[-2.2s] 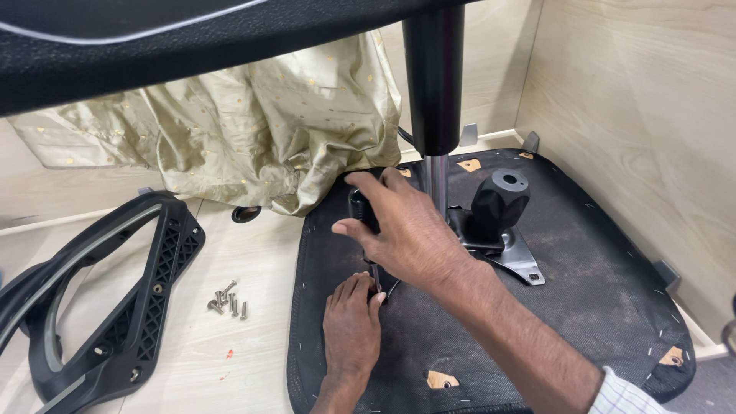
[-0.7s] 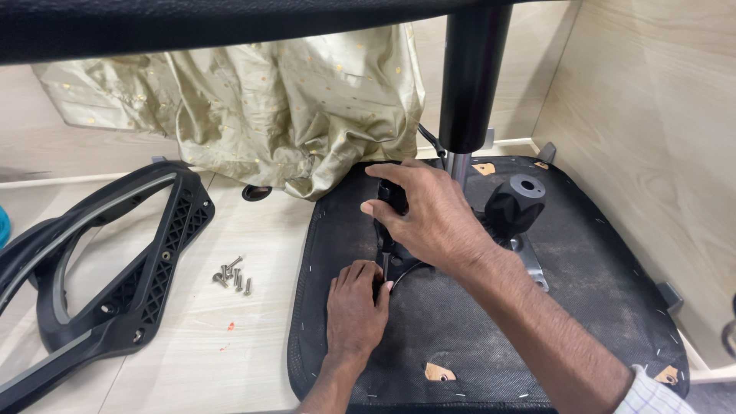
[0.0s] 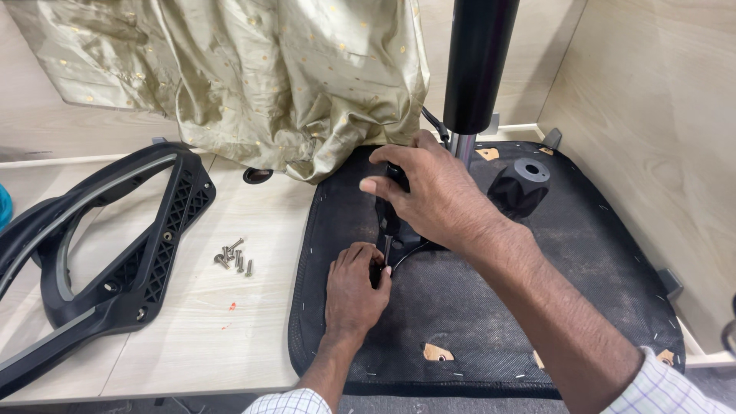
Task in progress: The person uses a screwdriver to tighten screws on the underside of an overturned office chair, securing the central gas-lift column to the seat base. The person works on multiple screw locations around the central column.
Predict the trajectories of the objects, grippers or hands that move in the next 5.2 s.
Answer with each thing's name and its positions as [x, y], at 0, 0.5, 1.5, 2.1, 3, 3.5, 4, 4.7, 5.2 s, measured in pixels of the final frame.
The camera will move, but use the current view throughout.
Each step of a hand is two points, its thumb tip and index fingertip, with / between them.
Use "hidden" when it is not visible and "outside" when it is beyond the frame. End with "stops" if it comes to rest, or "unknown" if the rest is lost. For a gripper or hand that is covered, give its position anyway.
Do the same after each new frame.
left hand: [388, 271]/[379, 261] [389, 269]/[380, 261] [391, 264]/[377, 258] [391, 267]/[376, 263] [390, 263]/[375, 254] [391, 266]/[377, 263] [390, 265]/[378, 264] [390, 264]/[378, 254] [404, 280]/[386, 249]
right hand: [367, 192]/[379, 162] [358, 194]/[372, 161] [372, 181]/[378, 153] [389, 188]/[385, 154] [356, 185]/[363, 161] [371, 193]/[388, 167] [382, 186]/[379, 160] [379, 191]/[371, 159] [382, 188]/[394, 158]

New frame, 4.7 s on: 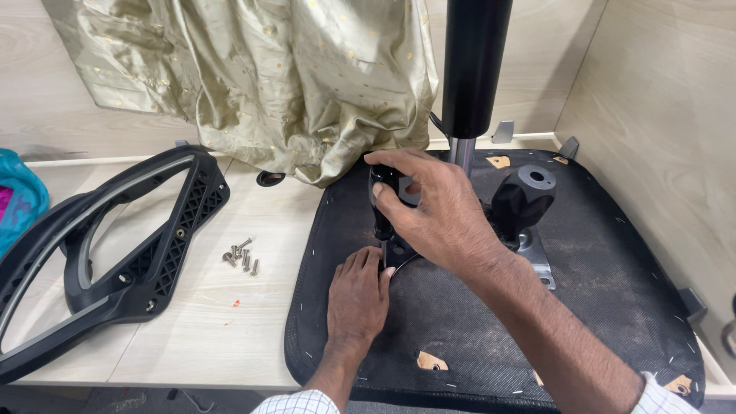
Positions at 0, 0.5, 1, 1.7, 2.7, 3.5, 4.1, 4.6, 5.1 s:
black-handled screwdriver: [383, 215] [393, 214] [401, 205] [397, 210] [379, 225] [385, 220] stops
left hand: [392, 268]/[381, 258] [406, 285]/[390, 253] [404, 282]/[387, 258] [398, 284]/[379, 261] [389, 288]/[376, 279] [378, 284]/[376, 279] stops
right hand: [376, 194]/[371, 161] [383, 191]/[395, 161] [394, 172]/[413, 151] [385, 183]/[398, 154] [372, 206]/[366, 168] [364, 203]/[376, 175] [373, 192]/[380, 158] [366, 195]/[372, 167] [370, 193]/[378, 169]

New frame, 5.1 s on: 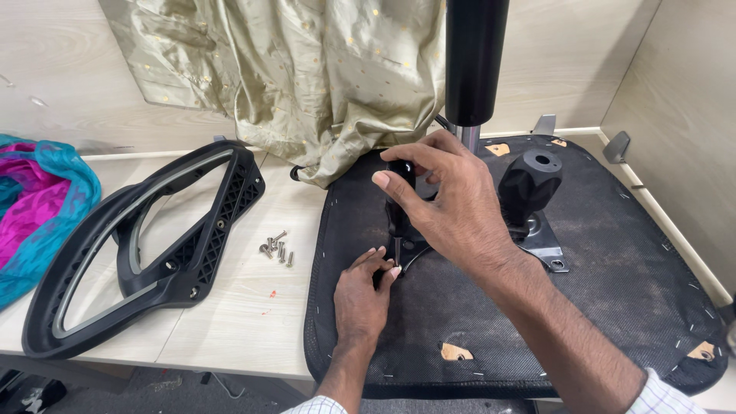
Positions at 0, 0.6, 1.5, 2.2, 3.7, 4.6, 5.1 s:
left hand: [396, 271]/[394, 269] [395, 272]/[393, 269] [395, 272]/[394, 272] [395, 271]/[390, 261] [398, 270]/[394, 262] [374, 264]/[370, 249] [411, 269]/[393, 249]
right hand: [380, 183]/[389, 160] [389, 172]/[392, 147] [378, 185]/[389, 157] [379, 185]/[394, 156] [367, 191]/[377, 160] [389, 174]/[384, 151] [378, 179]/[384, 159]

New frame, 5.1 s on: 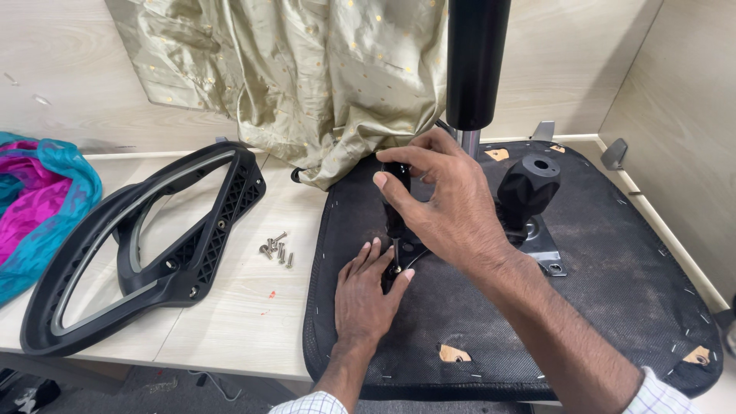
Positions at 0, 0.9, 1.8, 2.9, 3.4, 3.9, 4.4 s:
black-handled screwdriver: [396, 213] [392, 211] [396, 212] [387, 211] [371, 216] [370, 217] [382, 211]
right hand: [379, 182]/[385, 163] [384, 180]/[379, 161] [376, 189]/[386, 160] [376, 184]/[375, 157] [347, 190]/[352, 168] [341, 188]/[352, 172] [351, 186]/[361, 162]

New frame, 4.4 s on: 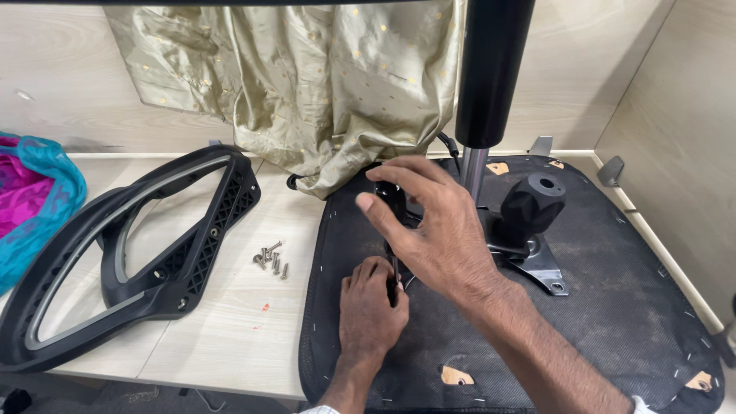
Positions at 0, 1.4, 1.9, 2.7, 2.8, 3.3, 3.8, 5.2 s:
left hand: [401, 289]/[393, 278] [399, 286]/[397, 279] [403, 293]/[393, 281] [372, 283]/[361, 258] [372, 282]/[360, 258] [380, 293]/[370, 263] [401, 290]/[395, 278] [396, 291]/[388, 278]
right hand: [362, 203]/[372, 177] [378, 210]/[384, 171] [375, 203]/[385, 182] [386, 189]/[384, 156] [395, 196]/[387, 176] [395, 194]/[388, 170] [389, 198]/[388, 178] [381, 204]/[385, 181]

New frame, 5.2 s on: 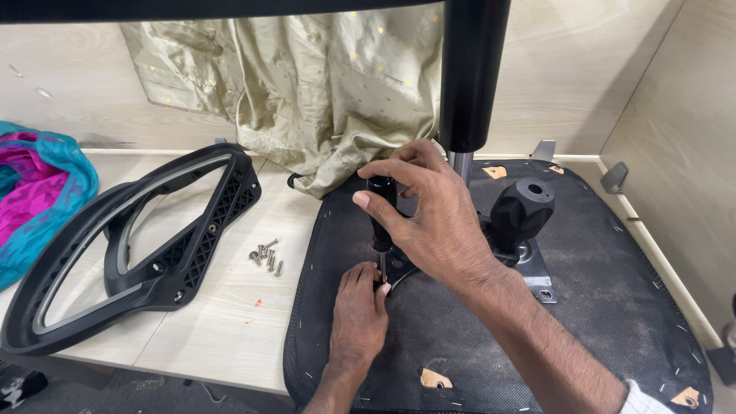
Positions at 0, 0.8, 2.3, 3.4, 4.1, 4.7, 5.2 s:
right hand: [361, 201]/[367, 178] [362, 199]/[360, 174] [346, 209]/[363, 181] [351, 204]/[368, 174] [365, 188]/[365, 158] [361, 193]/[360, 168] [367, 196]/[363, 169]

